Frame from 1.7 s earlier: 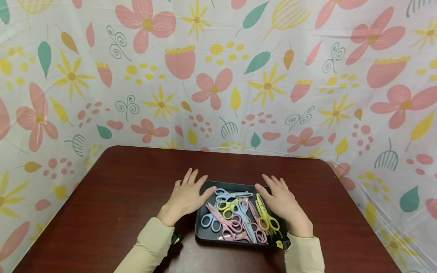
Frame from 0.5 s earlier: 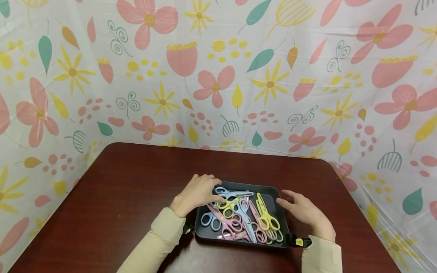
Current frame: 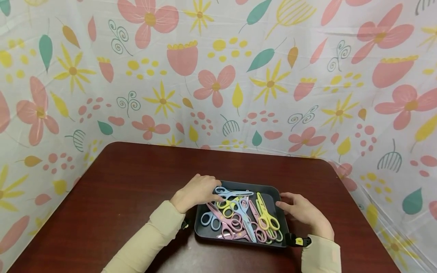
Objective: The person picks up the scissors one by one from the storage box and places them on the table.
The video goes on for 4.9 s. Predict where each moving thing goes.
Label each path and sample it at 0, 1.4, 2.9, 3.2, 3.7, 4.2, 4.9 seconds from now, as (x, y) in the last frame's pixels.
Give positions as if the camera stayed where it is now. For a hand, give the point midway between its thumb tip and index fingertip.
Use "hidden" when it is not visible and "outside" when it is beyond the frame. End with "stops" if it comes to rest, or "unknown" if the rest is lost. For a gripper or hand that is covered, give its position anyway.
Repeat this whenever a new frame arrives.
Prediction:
light blue scissors: (231, 193) (233, 193) (230, 194) (223, 184) (193, 165) (162, 159) (133, 156)
left hand: (229, 194) (229, 196) (225, 198) (220, 189) (192, 174) (163, 166) (137, 164)

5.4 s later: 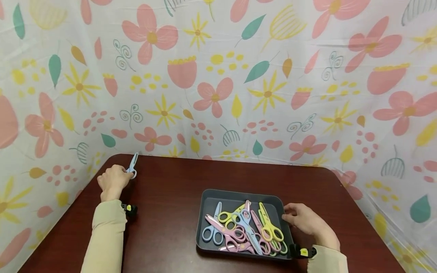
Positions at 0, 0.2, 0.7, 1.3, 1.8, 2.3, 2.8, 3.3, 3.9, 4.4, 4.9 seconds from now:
left hand: (138, 177) (139, 178) (137, 181) (133, 180) (139, 177) (158, 173) (185, 179) (208, 194) (225, 208) (233, 221) (244, 216)

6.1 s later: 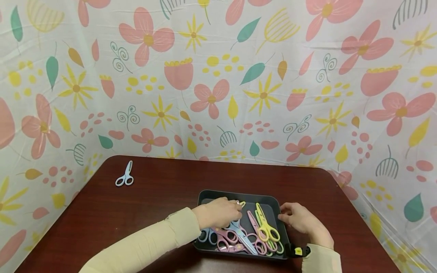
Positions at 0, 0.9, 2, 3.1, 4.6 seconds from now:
light blue scissors: (240, 234) (238, 215) (172, 168) (151, 168) (148, 173)
left hand: (240, 221) (234, 213) (175, 176) (156, 178) (153, 176)

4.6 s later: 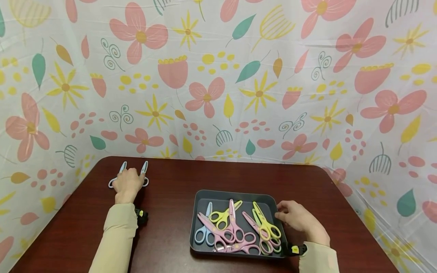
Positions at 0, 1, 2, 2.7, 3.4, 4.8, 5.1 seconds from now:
pink scissors: (214, 231) (214, 231) (214, 231) hidden hidden (210, 218) (212, 219)
left hand: (147, 176) (179, 177) (217, 211) (228, 240) (227, 242) (229, 237) (229, 239)

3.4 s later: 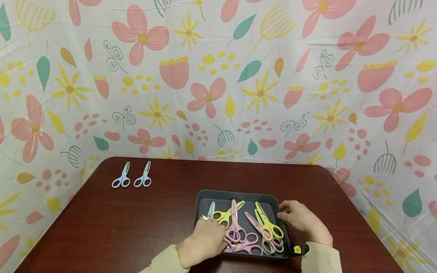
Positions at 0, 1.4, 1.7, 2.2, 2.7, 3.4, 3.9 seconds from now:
pink scissors: hidden (212, 218) (214, 219) (220, 215) (233, 221) (239, 226) (235, 205)
left hand: (229, 242) (231, 237) (231, 239) (232, 236) (235, 239) (231, 234) (231, 213)

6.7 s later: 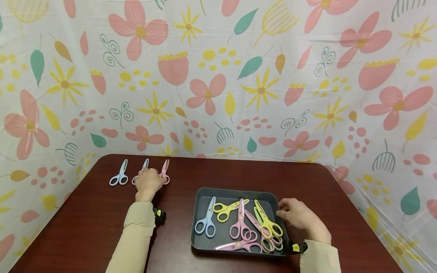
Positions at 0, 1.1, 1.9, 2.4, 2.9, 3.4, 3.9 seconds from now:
left hand: (168, 180) (168, 177) (185, 176) (203, 188) (231, 213) (248, 232) (248, 235)

